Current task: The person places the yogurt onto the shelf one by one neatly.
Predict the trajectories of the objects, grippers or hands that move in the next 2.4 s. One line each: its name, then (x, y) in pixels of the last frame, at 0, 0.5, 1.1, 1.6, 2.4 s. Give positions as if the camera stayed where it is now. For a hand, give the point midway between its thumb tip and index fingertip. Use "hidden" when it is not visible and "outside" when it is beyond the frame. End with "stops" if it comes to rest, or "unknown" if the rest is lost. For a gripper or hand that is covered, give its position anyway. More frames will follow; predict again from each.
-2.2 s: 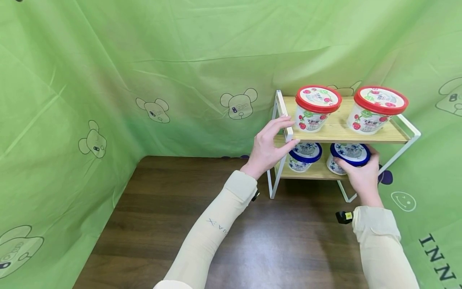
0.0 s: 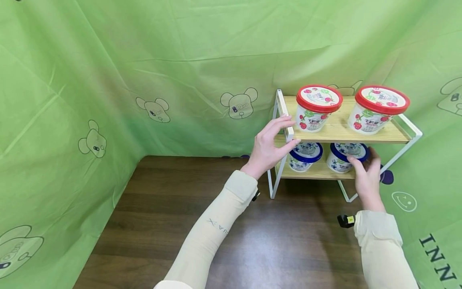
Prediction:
right hand: (370, 152) (371, 154) (373, 159) (372, 162) (361, 162)

